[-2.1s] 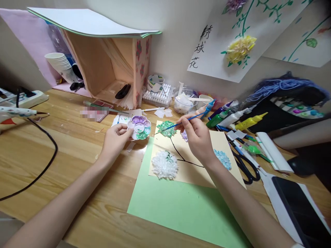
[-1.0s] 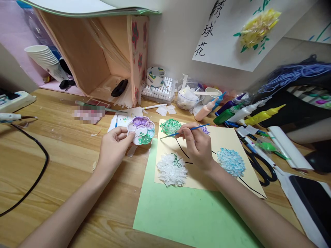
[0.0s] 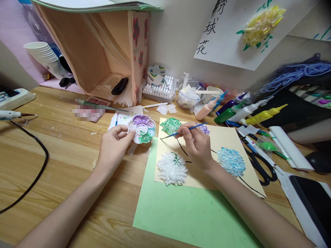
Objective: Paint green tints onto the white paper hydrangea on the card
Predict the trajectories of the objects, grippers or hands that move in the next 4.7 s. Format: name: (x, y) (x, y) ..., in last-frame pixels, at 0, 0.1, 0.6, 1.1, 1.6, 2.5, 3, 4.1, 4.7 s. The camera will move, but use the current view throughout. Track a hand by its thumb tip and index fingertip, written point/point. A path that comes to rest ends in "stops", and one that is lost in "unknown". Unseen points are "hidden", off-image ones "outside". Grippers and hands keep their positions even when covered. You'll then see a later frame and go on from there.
flower-shaped paint palette: (142, 129) (142, 129) (142, 129) (142, 129) (142, 129) (142, 129) (142, 129) (139, 127) (150, 138)
thin blue paintbrush: (184, 131) (184, 131) (186, 131) (183, 131) (184, 131) (185, 132) (185, 132) hidden outside
left hand: (139, 130)/(132, 134) (139, 130)/(131, 134) (139, 130)/(132, 134) (139, 131)/(133, 133) (139, 131)/(133, 134) (139, 130)/(132, 134) (138, 130)/(132, 133) (138, 129)/(128, 132) (149, 138)/(137, 140)

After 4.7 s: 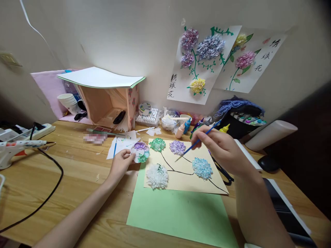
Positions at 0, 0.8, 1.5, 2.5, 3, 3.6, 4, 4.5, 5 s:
flower-shaped paint palette: (140, 152) (144, 156) (143, 153) (142, 153) (143, 153) (142, 154) (142, 153) (143, 154) (145, 156)
thin blue paintbrush: (198, 141) (165, 156) (189, 160) (183, 165) (182, 167) (181, 167) (180, 168) (181, 168) (174, 170)
left hand: (139, 152)/(132, 155) (142, 156)/(137, 158) (140, 155)/(136, 156) (140, 154)/(136, 156) (140, 154)/(136, 156) (140, 154)/(137, 155) (141, 154)/(137, 156) stops
right hand: (197, 134)/(192, 145) (161, 157)/(158, 160) (189, 158)/(183, 163) (183, 163)/(178, 170) (182, 164)/(178, 172) (180, 166)/(175, 172) (179, 166)/(175, 173) (180, 167)/(175, 172) (173, 172)/(165, 171)

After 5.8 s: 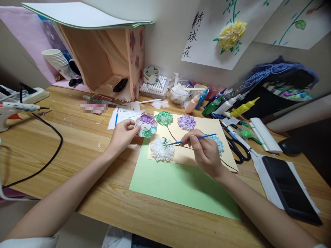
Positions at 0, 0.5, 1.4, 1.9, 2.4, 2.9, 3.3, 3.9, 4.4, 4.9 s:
thin blue paintbrush: (192, 139) (191, 139) (196, 139) (190, 142) (193, 140) (193, 143) (193, 143) (192, 143) (182, 143) (191, 137)
right hand: (191, 137)/(183, 144) (191, 137)/(183, 144) (195, 136)/(186, 143) (192, 144)/(180, 143) (196, 140)/(184, 142) (189, 141)/(183, 147) (190, 141)/(182, 146) (193, 143)/(183, 144) (184, 144)/(175, 144) (191, 135)/(182, 140)

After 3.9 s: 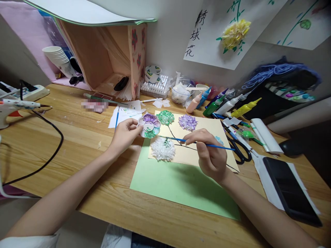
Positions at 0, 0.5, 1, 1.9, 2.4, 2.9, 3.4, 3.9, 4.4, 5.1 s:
thin blue paintbrush: (194, 143) (184, 142) (193, 137) (190, 136) (190, 137) (192, 138) (191, 139) (190, 139) (193, 140) (192, 141)
right hand: (195, 143)/(185, 144) (186, 143)/(177, 143) (193, 135)/(184, 140) (191, 135)/(182, 139) (192, 135)/(183, 139) (191, 137)/(183, 140) (192, 139)/(184, 140) (192, 140)/(183, 140) (192, 139)/(186, 142) (190, 141)/(185, 143)

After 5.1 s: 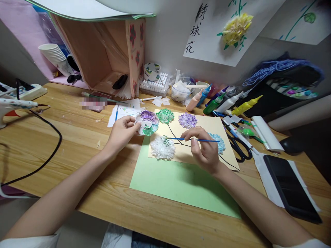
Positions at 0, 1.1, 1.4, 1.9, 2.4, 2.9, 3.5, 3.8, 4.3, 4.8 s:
right hand: (190, 139)/(185, 142) (193, 141)/(187, 141) (198, 137)/(193, 142) (193, 141)/(189, 144) (191, 143)/(188, 147) (192, 141)/(188, 144) (193, 141)/(188, 145) (193, 142)/(188, 145) (191, 141)/(186, 144) (191, 140)/(186, 143)

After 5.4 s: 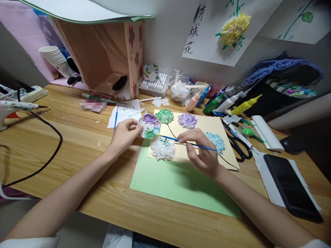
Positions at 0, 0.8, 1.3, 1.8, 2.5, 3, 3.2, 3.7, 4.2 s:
thin blue paintbrush: (186, 143) (207, 149) (202, 146) (202, 146) (201, 144) stops
right hand: (187, 144)/(179, 145) (202, 147)/(205, 149) (199, 145)/(192, 145) (198, 144)/(192, 144) (199, 142)/(192, 143) (199, 143)/(191, 144) stops

